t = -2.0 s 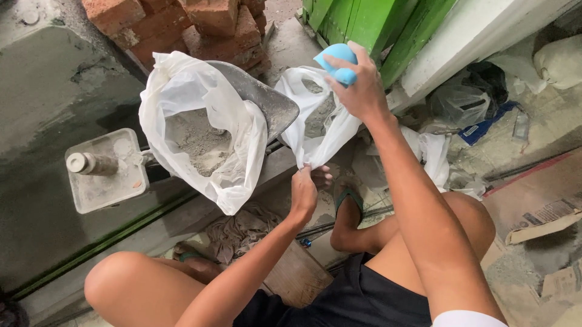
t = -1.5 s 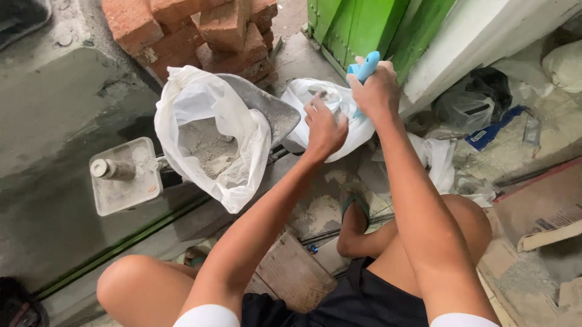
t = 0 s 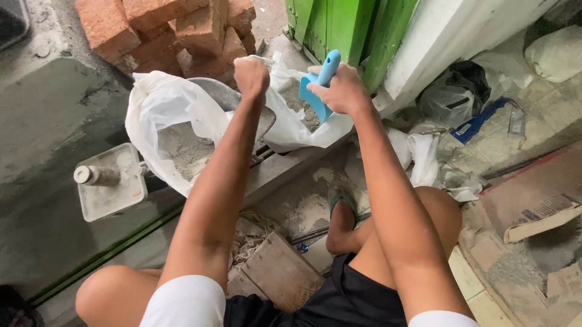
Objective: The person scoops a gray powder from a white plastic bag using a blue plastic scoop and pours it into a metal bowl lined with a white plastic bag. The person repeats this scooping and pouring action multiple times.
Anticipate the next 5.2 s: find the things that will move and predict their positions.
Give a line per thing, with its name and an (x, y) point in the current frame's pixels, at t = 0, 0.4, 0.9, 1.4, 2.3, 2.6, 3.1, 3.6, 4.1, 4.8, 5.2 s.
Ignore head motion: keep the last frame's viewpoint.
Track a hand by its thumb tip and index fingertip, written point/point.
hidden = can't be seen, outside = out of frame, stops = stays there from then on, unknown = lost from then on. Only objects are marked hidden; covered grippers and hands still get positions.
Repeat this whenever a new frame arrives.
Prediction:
blue plastic scoop: (318, 86) (323, 82) (311, 50) (172, 142) (178, 146) (171, 153) (172, 140) (179, 140) (186, 139) (201, 131) (209, 117)
white plastic bag of gray powder: (300, 111) (296, 109) (140, 137) stops
translucent white plastic bag of gray powder: (180, 136) (180, 136) (180, 136) (172, 140) (153, 166) (145, 159) (144, 157) (155, 155) (156, 154) (167, 150) (174, 144)
left hand: (254, 71)/(262, 71) (223, 47)/(217, 51) (190, 95)/(170, 68) (116, 112)/(125, 122) (115, 130)/(116, 97) (102, 114)/(99, 89) (99, 106)/(97, 82) (121, 112)/(117, 80) (120, 116)/(110, 84) (137, 126)/(123, 87) (121, 106)/(123, 81)
right hand: (309, 85)/(309, 71) (328, 94)/(320, 96) (306, 47)/(311, 23) (187, 152)/(167, 136) (182, 157)/(159, 148) (181, 173)/(155, 157) (170, 152)/(156, 127) (177, 153)/(162, 137) (176, 141)/(175, 121) (190, 121)/(201, 110) (207, 108)/(221, 108)

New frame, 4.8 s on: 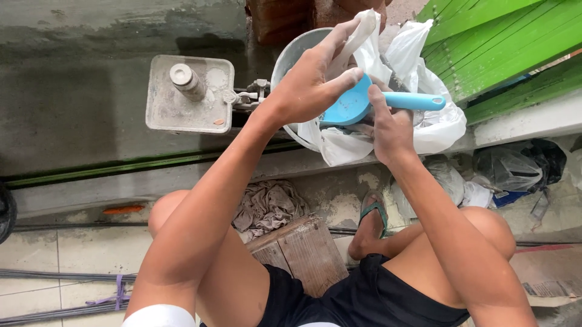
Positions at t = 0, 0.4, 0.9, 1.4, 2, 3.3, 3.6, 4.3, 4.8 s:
blue plastic scoop: (364, 100) (380, 90) (444, 77) (546, 103) (462, 98) (572, 80) (573, 77) outside (483, 109)
white plastic bag of gray powder: (431, 102) (431, 102) (431, 102) (431, 102) (450, 106) (444, 105) (466, 108) (482, 116) (474, 130)
translucent white plastic bag of gray powder: (344, 107) (349, 103) (354, 88) stops
left hand: (358, 71)/(363, 19) (344, 38)/(359, 11) (362, 38)/outside (456, 195)/(464, 142) (426, 164)/(412, 142) (449, 138)/(432, 132) (455, 114)/(449, 122) (483, 164)/(509, 129) (455, 198)/(482, 182)
right hand: (372, 87)/(368, 77) (401, 83)/(389, 85) (496, 85)/(466, 85) outside/(551, 112) (453, 108)/(465, 88) outside outside outside (487, 104)/(489, 87)

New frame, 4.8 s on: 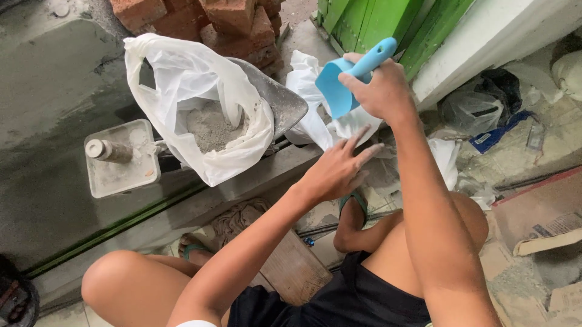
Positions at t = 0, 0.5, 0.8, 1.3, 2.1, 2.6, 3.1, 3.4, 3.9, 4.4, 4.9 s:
blue plastic scoop: (347, 79) (356, 66) (326, 90) (355, 70) (304, 35) (206, 123) (204, 126) (199, 130) (208, 113) (208, 123) (204, 125)
white plastic bag of gray powder: (326, 107) (326, 112) (335, 124) (325, 106) (326, 121) stops
translucent white plastic bag of gray powder: (205, 109) (205, 109) (205, 109) (205, 109) (205, 109) (200, 119) (183, 130) (181, 132) (170, 140) (177, 140) (163, 144)
left hand: (365, 171)/(380, 146) (333, 180)/(324, 163) (361, 188)/(369, 165) (307, 172)/(319, 152) (304, 223)/(308, 199) (171, 114)/(149, 97) (135, 101)/(152, 111) (134, 105)/(147, 104) (122, 115)/(135, 116) (135, 104)/(140, 85) (117, 109)/(118, 90)
right hand: (343, 75)/(347, 57) (346, 75)/(355, 56) (321, 85)/(327, 71) (347, 87)/(349, 69) (338, 48)/outside (218, 134)/(195, 114) (201, 142)/(185, 123) (192, 137)/(186, 116) (199, 116)/(198, 100) (202, 121)/(197, 105) (198, 124)/(195, 105)

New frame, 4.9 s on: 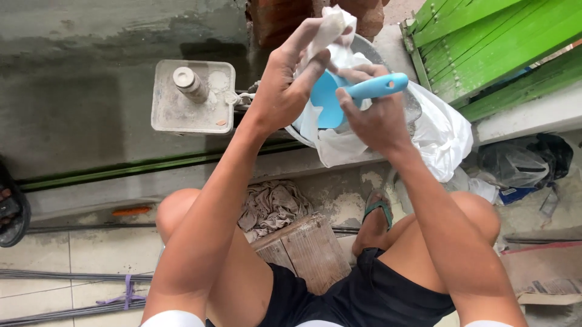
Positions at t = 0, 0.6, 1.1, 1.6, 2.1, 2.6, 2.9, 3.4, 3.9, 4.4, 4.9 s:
blue plastic scoop: (341, 94) (354, 73) (356, 70) (355, 77) (383, 61) (369, 72) (361, 92) (375, 86) (356, 99) (341, 110) (362, 95)
translucent white plastic bag of gray powder: (338, 102) (333, 101) (332, 98) (336, 98) (334, 89) (336, 82) (351, 95) (334, 93) (339, 96) (335, 94) (342, 98)
left hand: (330, 49)/(345, 30) (325, 60)/(329, 29) (324, 56)/(327, 23) (321, 40)/(321, 22) (348, 134)/(321, 118) (390, 153)/(392, 143) (343, 65)/(330, 48) (312, 29)/(324, 24) (343, 53)/(365, 24) (346, 58)/(365, 36) (343, 37)/(352, 40)
right hand: (338, 91)/(339, 71) (344, 71)/(345, 45) (339, 83)/(337, 63) (354, 79)/(349, 57) (376, 61)/(380, 36) (370, 73)/(367, 47) (342, 100)/(340, 71) (360, 91)/(362, 70) (347, 99)/(347, 81) (333, 109)/(332, 90) (378, 90)/(373, 77)

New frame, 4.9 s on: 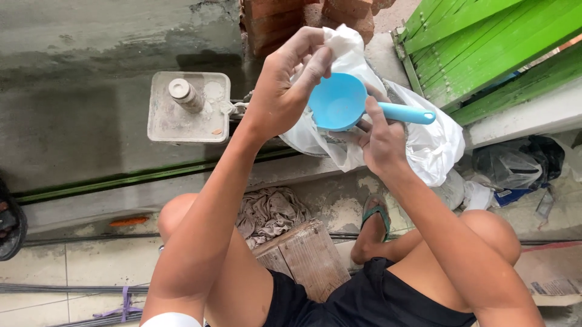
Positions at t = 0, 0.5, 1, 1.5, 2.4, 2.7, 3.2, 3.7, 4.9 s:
blue plastic scoop: (353, 104) (391, 81) (511, 104) (475, 138) (442, 119) (444, 115) (438, 102) (407, 96) (436, 116)
white plastic bag of gray powder: (429, 138) (429, 138) (429, 138) (403, 133) (400, 128) (407, 123) (409, 130) (429, 132) (437, 139)
translucent white plastic bag of gray powder: (332, 107) (330, 102) (327, 85) stops
left hand: (327, 52)/(337, 54) (311, 32)/(316, 26) (438, 192)/(458, 179) (369, 143)/(363, 132) (366, 137)/(364, 136) (351, 141)/(354, 142) (364, 145)/(376, 146) (375, 132)/(389, 145) (446, 101)/(445, 91)
right hand: (368, 98)/(362, 86) (443, 87)/(423, 65) (566, 125)/(543, 100) (503, 142)/(499, 131) (452, 118)/(456, 106) (434, 124)/(432, 110) (435, 104)/(438, 91) (403, 110)/(395, 99) (428, 129)/(426, 115)

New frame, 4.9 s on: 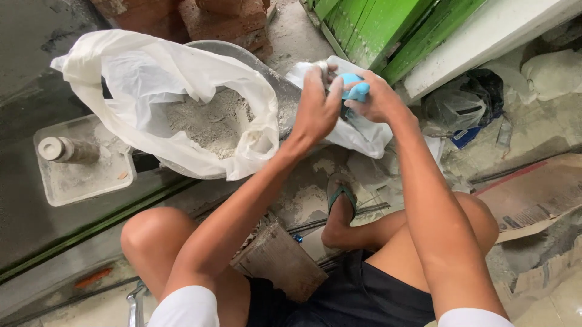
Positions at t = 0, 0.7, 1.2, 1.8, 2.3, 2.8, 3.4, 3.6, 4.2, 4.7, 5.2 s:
blue plastic scoop: (353, 87) (352, 72) (335, 10) (193, 138) (216, 115) (228, 113) (229, 124) (206, 164) (242, 124) (221, 115) (219, 126)
white plastic bag of gray powder: (350, 116) (331, 93) stops
translucent white plastic bag of gray powder: (186, 104) (186, 104) (192, 108) (172, 132) (182, 134) (196, 119) (209, 105) (219, 105) (220, 122) (197, 116) (197, 116)
left hand: (336, 79)/(336, 67) (313, 74)/(303, 41) (121, 45)/(108, 57) (105, 45)/(114, 78) (105, 61)/(118, 79) unknown
right hand: (348, 103)/(344, 88) (349, 66)/(348, 48) (390, 37)/outside (204, 153)/(179, 133) (218, 138)/(191, 111) (219, 125)/(206, 94) (224, 144)/(209, 110) (200, 184)/(180, 161) (226, 137)/(211, 110) (217, 122)/(203, 95) (210, 132)/(203, 101)

